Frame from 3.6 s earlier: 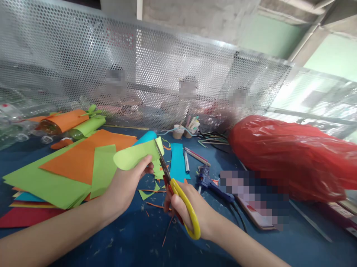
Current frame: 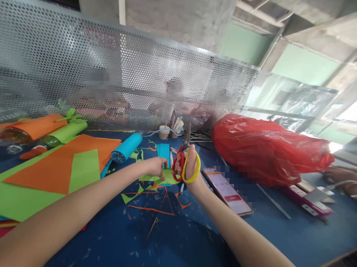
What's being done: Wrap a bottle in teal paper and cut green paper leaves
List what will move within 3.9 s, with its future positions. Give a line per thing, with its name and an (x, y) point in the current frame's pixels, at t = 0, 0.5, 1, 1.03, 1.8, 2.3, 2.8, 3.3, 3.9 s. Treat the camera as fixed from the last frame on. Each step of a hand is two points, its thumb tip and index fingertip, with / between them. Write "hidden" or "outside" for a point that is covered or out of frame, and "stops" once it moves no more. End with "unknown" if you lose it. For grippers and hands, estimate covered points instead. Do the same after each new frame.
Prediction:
scissors with yellow and red handles: hidden (178, 158) (170, 171) (170, 170) (168, 172) (164, 171) (170, 167) (163, 171) (161, 170)
rounded green paper leaf cutout: hidden hidden (153, 149) (153, 149) (146, 154) stops
rectangular green paper strip: (85, 170) (85, 170) (85, 170) (85, 170) (85, 170) (85, 170) (85, 170) (78, 172) (100, 197)

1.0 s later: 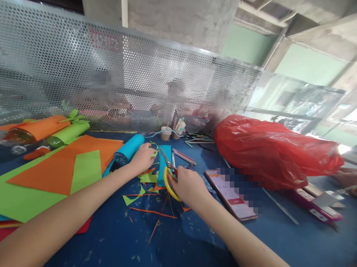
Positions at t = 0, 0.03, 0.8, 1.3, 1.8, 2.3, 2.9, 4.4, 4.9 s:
scissors with yellow and red handles: (171, 173) (172, 172) (170, 174) (166, 173) (172, 169) (165, 173) stops
rounded green paper leaf cutout: (154, 150) (154, 150) (148, 156) stops
rectangular green paper strip: (86, 170) (86, 170) (86, 170) (86, 170) (86, 170) (82, 174) (107, 200) (118, 193) (107, 208)
left hand: (157, 156)/(157, 151) (158, 159)/(158, 153) (143, 153)/(142, 157) (96, 200)/(93, 192) (145, 180)/(149, 170) (93, 193)/(93, 188) (128, 230)/(132, 224) (121, 212)/(121, 221) (110, 204)/(126, 188)
right hand: (170, 174)/(176, 177) (171, 172)/(177, 175) (168, 173)/(176, 178) (166, 173)/(173, 177) (170, 169)/(179, 173) (167, 174)/(171, 173) (139, 227)/(120, 206) (137, 194)/(143, 196) (140, 243)/(130, 246)

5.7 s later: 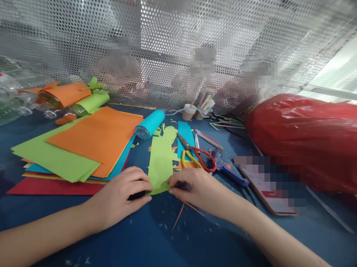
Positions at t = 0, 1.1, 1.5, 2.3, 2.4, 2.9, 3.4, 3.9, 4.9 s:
rectangular green paper strip: (161, 168) (161, 166) (161, 169) (161, 169) (161, 169) (159, 165) (150, 174) (163, 173) (161, 177)
left hand: (151, 194)/(153, 192) (152, 181)/(147, 183) (153, 194)/(149, 190) (153, 193)/(151, 200) (153, 195)/(151, 200) (149, 184)/(156, 186) (138, 156)/(136, 143) (149, 174)/(155, 157) (151, 185)/(151, 163)
right hand: (172, 191)/(170, 192) (169, 182)/(175, 186) (174, 198)/(172, 193) (170, 197)/(170, 201) (170, 196)/(170, 201) (166, 208)/(161, 188) (165, 194)/(160, 191) (171, 167)/(178, 172) (173, 164)/(176, 170)

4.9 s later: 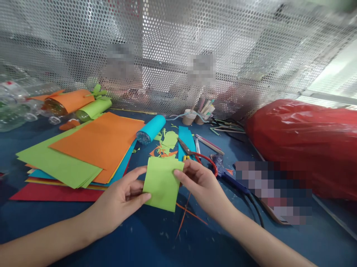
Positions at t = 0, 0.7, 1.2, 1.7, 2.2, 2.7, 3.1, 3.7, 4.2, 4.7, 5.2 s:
rectangular green paper strip: (162, 183) (163, 183) (163, 184) (163, 185) (157, 175) (157, 176) (155, 170) (154, 168) (153, 168) (158, 172) (156, 160)
left hand: (152, 191)/(152, 169) (156, 200)/(158, 175) (159, 204)/(162, 205) (159, 203)/(162, 205) (157, 194)/(161, 195) (157, 197)/(160, 201) (156, 192)/(161, 191) (155, 192)/(159, 190) (151, 188)/(156, 189) (154, 195)/(159, 191) (151, 182)/(154, 178)
right hand: (174, 171)/(177, 176) (175, 169)/(181, 177) (176, 171)/(182, 178) (177, 171)/(181, 178) (155, 211)/(149, 193) (153, 203)/(153, 191) (158, 196)/(158, 192) (160, 191)/(160, 192) (163, 188)/(161, 194) (160, 196)/(156, 195) (165, 181)/(172, 187)

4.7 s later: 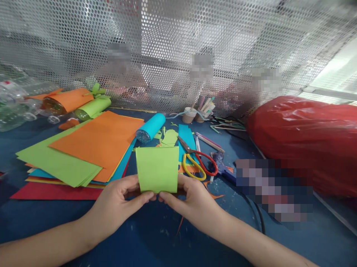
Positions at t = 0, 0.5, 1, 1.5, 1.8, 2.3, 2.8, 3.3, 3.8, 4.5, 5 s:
rectangular green paper strip: (158, 170) (155, 158) (155, 156) (155, 155) (152, 163) (153, 169) (153, 164) (149, 161) (148, 161) (155, 185) (144, 167)
left hand: (154, 193)/(159, 189) (151, 180)/(155, 176) (149, 177)/(152, 176) (149, 182)/(155, 175) (155, 188)/(159, 180) (155, 194)/(161, 193) (155, 186)/(161, 190) (153, 184)/(157, 191) (154, 184)/(158, 189) (155, 186)/(161, 181) (146, 173)/(147, 165)
right hand: (160, 194)/(156, 193) (165, 179)/(172, 185) (167, 173)/(169, 181) (171, 169)/(171, 175) (166, 178)/(169, 183) (157, 194)/(156, 192) (165, 183)/(164, 191) (169, 174)/(168, 164) (170, 178)/(173, 171) (168, 190)/(167, 183) (177, 167)/(177, 162)

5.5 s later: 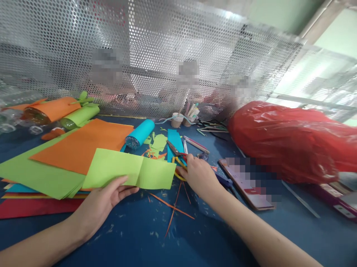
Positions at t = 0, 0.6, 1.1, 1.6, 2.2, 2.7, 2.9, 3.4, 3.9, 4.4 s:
scissors with yellow and red handles: (180, 156) (193, 141) (174, 172) (173, 174) (177, 169) stops
rectangular green paper strip: (130, 171) (141, 151) (146, 122) (152, 117) (160, 128) (162, 127) (159, 125) stops
left hand: (131, 174)/(133, 168) (138, 156)/(139, 154) (144, 128)/(141, 125) (148, 124)/(144, 119) (155, 135)/(151, 128) (155, 135)/(151, 129) (155, 132)/(150, 124) (155, 133)/(150, 126) (156, 133)/(150, 123) (155, 133)/(150, 123)
right hand: (179, 167)/(184, 165) (188, 139)/(184, 150) (173, 170)/(163, 186) (170, 175)/(164, 190) (176, 175)/(166, 186) (176, 176)/(165, 182) (176, 178)/(163, 180) (176, 178)/(164, 181) (181, 179)/(170, 185) (181, 179)/(175, 185)

